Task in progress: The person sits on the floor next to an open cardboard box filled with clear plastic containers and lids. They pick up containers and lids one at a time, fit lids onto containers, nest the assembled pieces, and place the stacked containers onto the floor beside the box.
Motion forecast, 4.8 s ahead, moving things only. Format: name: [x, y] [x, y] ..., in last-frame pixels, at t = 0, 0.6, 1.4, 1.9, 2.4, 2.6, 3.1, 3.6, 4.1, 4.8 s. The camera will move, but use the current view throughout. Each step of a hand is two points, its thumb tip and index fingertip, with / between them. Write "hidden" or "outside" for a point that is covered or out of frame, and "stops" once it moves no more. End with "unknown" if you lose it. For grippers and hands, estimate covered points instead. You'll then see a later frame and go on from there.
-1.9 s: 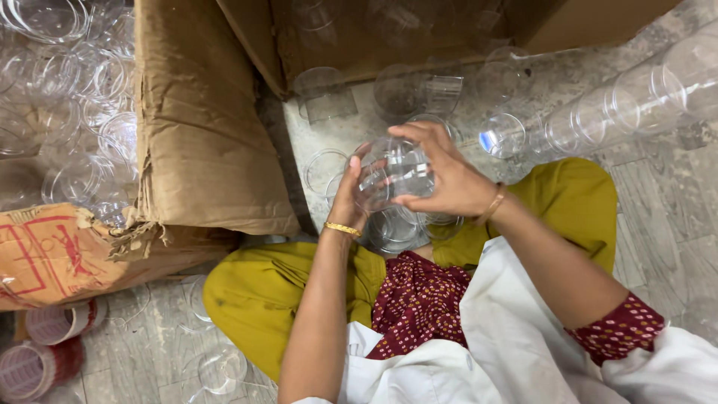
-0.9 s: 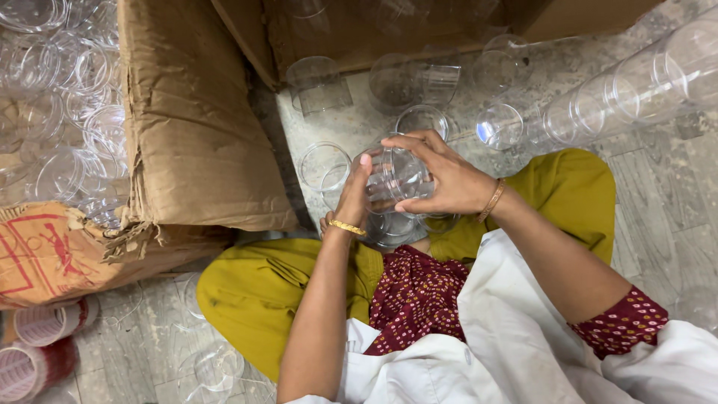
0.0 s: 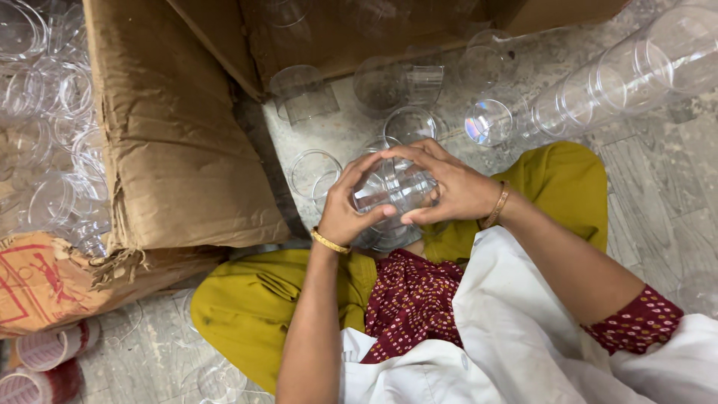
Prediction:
clear plastic container: [381, 190] [394, 190] outside outside outside outside outside hidden hidden hidden
clear round lid: [408, 185] [417, 190] outside outside outside outside outside hidden hidden hidden
tall stack of clear lidded containers: [617, 81] [617, 81] [617, 81] [617, 81] [628, 71] [655, 70] outside outside outside outside
clear plastic container: [489, 122] [489, 122] [489, 122] [489, 122] [489, 122] [489, 122] [489, 122] [489, 122] [489, 122] [312, 160]
left hand: [395, 211]/[379, 156] [388, 198]/[379, 149] [337, 160]/[331, 138] [334, 155]/[328, 136] [347, 166]/[342, 152] [350, 169]/[345, 156] [362, 171]/[361, 162] [373, 166]/[371, 159] [355, 155]/[356, 145] [281, 153]/[293, 122]
right hand: [408, 222]/[386, 152] [407, 229]/[392, 142] outside [618, 131]/[642, 96] [578, 130]/[590, 110] [598, 122]/[624, 100] [668, 62]/outside [717, 9]/outside [550, 96]/[538, 94] [410, 163]/[393, 152]

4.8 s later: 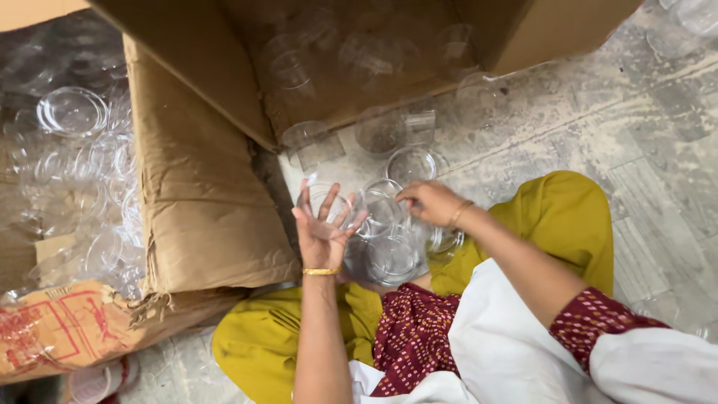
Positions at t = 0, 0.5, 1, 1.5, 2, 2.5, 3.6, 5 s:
clear plastic container: [331, 209] [358, 211] [367, 212] [371, 212] [374, 210] [371, 211] [378, 217] [515, 129]
clear round lid: [384, 202] [368, 208] [363, 215] [367, 213] [368, 211] [367, 210] [385, 210] [509, 123]
clear plastic container: [313, 146] [313, 146] [313, 146] [313, 146] [313, 146] [313, 146] [313, 146] [370, 202]
left hand: [293, 213]/[306, 183] [322, 207]/[338, 186] [332, 201]/[347, 188] [330, 199]/[348, 187] [332, 198]/[348, 187] [350, 220]/[335, 180] [382, 240]/[364, 191] [348, 194]/[351, 185]
right hand: [415, 208]/[398, 199] [368, 242]/[368, 205] [370, 248]/[347, 184] [371, 243]/[356, 177] [370, 244]/[352, 178] [376, 245]/[357, 185] [388, 247]/[371, 185] [389, 229]/[393, 198]

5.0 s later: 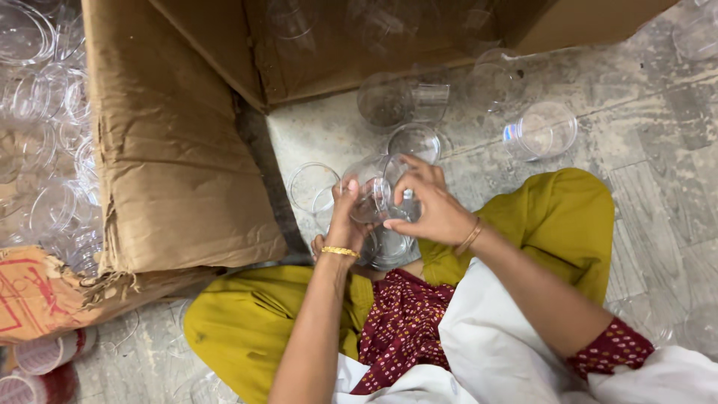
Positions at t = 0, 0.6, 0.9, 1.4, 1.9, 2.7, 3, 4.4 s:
clear plastic container: [368, 189] [371, 189] [374, 189] [372, 189] [386, 190] [566, 116] [553, 119] [553, 119]
clear round lid: [401, 189] [400, 186] [403, 186] [401, 187] [412, 189] [577, 109] [566, 112] [566, 112]
clear plastic container: [385, 101] [385, 101] [385, 101] [385, 101] [385, 101] [378, 122] [373, 128] [339, 160]
left hand: [351, 182]/[352, 170] [365, 179]/[364, 156] [365, 176]/[363, 156] [363, 179]/[360, 155] [366, 173]/[376, 155] [384, 135]/[378, 128] [377, 147]/[367, 144] [296, 170]/[307, 152]
right hand: [393, 225]/[401, 192] [395, 224]/[386, 152] [400, 225]/[387, 153] [397, 227]/[383, 156] [398, 224]/[398, 147] [547, 134]/[585, 90] [589, 106]/[620, 90] [414, 181]/[401, 131]

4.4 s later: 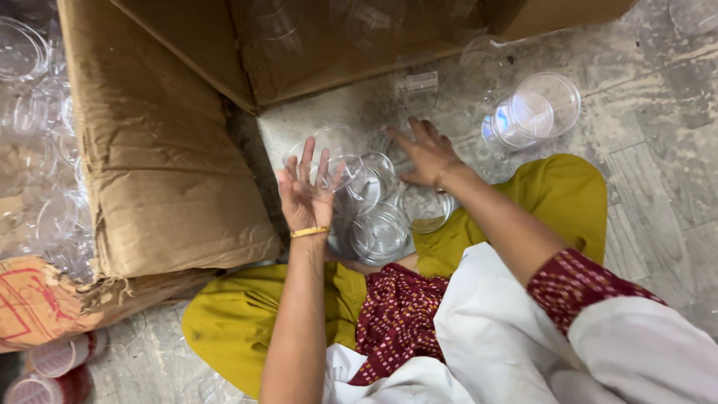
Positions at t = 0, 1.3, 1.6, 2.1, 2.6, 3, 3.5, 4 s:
clear plastic container: [325, 160] [352, 185] [358, 188] [569, 89] [562, 88] [566, 89] [590, 126] hidden
clear round lid: [408, 148] [373, 181] [379, 185] [582, 83] [573, 82] [577, 83] [572, 128] hidden
clear plastic container: [418, 88] [418, 88] [418, 88] [418, 88] [421, 80] [375, 98] [329, 149] [323, 158]
left hand: [281, 173]/[293, 154] [332, 167]/[343, 148] [341, 171]/[354, 160] [435, 92]/[396, 62] [443, 94]/[420, 50] [364, 106]/[341, 78] [303, 168]/[310, 142] [274, 157]/[322, 137]
right hand: [402, 177]/[387, 128] [373, 219]/[353, 152] [375, 225]/[358, 155] [540, 119]/[584, 56] [536, 118]/[570, 65] [534, 110]/[565, 73] [467, 121]/[465, 120] [574, 131]/[605, 109]

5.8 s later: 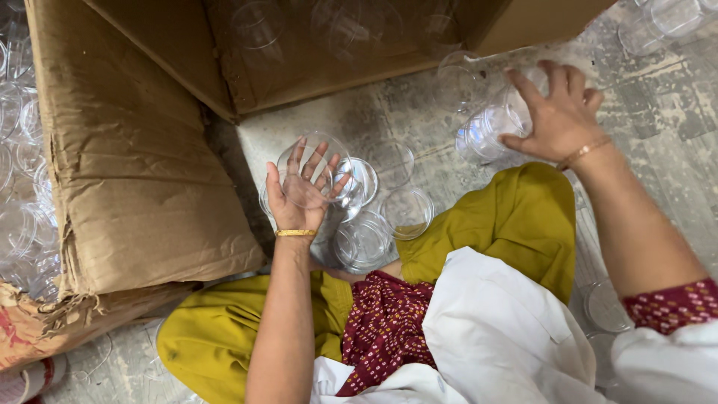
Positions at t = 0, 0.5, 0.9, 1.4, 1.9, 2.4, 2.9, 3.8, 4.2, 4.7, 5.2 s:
clear plastic container: [532, 101] [560, 94] [534, 110] [534, 109] [534, 103] stops
clear round lid: [541, 95] [573, 87] [543, 103] [542, 104] [541, 101] [541, 101] [541, 101] [541, 101] hidden hidden hidden
clear plastic container: [313, 171] [312, 174] [313, 170] [311, 171] [305, 167] [315, 168] [333, 175] [339, 178] [521, 90] [557, 82] [572, 80]
clear round lid: [388, 165] [388, 165] [388, 165] [388, 165] [388, 165] [395, 140] [351, 169] [362, 172] [541, 83] [569, 74] [584, 76]
clear plastic container: [462, 79] [462, 79] [462, 79] [462, 79] [462, 79] [462, 79] [462, 79] [462, 79] [462, 79] [462, 79] [453, 62]
left hand: [266, 165]/[304, 139] [264, 168]/[301, 141] [264, 165]/[302, 138] [262, 166]/[301, 140] [266, 174]/[280, 140] [276, 161]/[297, 144] [303, 156]/[325, 149] [315, 159]/[338, 150] [282, 152]/[303, 140] [288, 154]/[304, 146] [292, 147]/[308, 140]
right hand: [503, 145]/[513, 74] [539, 121]/[586, 85] [506, 148]/[570, 102] [500, 151]/[593, 92] [394, 193]/[372, 141] [377, 169]/[383, 109] [346, 211]/[327, 135] [353, 214]/[335, 141] [495, 129]/[520, 52] [531, 113]/[569, 46] [415, 69]/[437, 53]

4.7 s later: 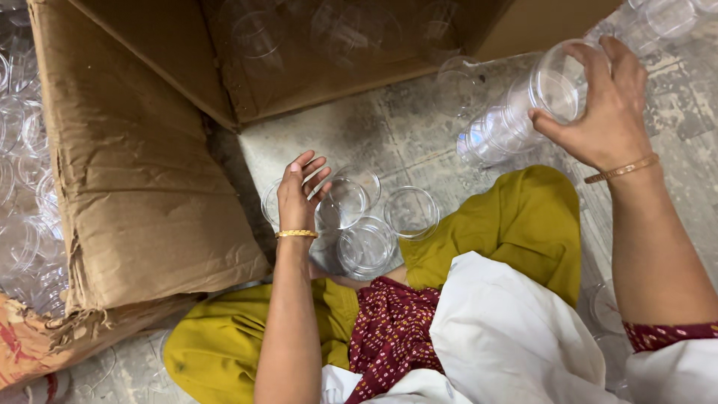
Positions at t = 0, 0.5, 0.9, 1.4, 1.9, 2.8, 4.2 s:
clear plastic container: [561, 88] [576, 86] stops
clear round lid: [572, 80] [587, 81] [587, 81] [587, 81] [587, 81] [587, 81] hidden
clear plastic container: [462, 84] [453, 67] [397, 100] [328, 158] [344, 169] [354, 185] [617, 58]
clear round lid: hidden hidden [403, 203] [399, 196] [388, 157] [371, 181] [637, 50]
left hand: [294, 163]/[310, 154] [298, 155]/[313, 148] [303, 152]/[314, 144] [301, 164]/[298, 140] [312, 179]/[311, 140] [323, 172]/[333, 155] [295, 176]/[303, 166]
right hand: [537, 119]/[573, 53] [418, 76]/[440, 60] [400, 117]/[403, 75] [381, 182]/[372, 154] [377, 197]/[378, 127] [364, 224]/[349, 150] [588, 98]/[651, 41]

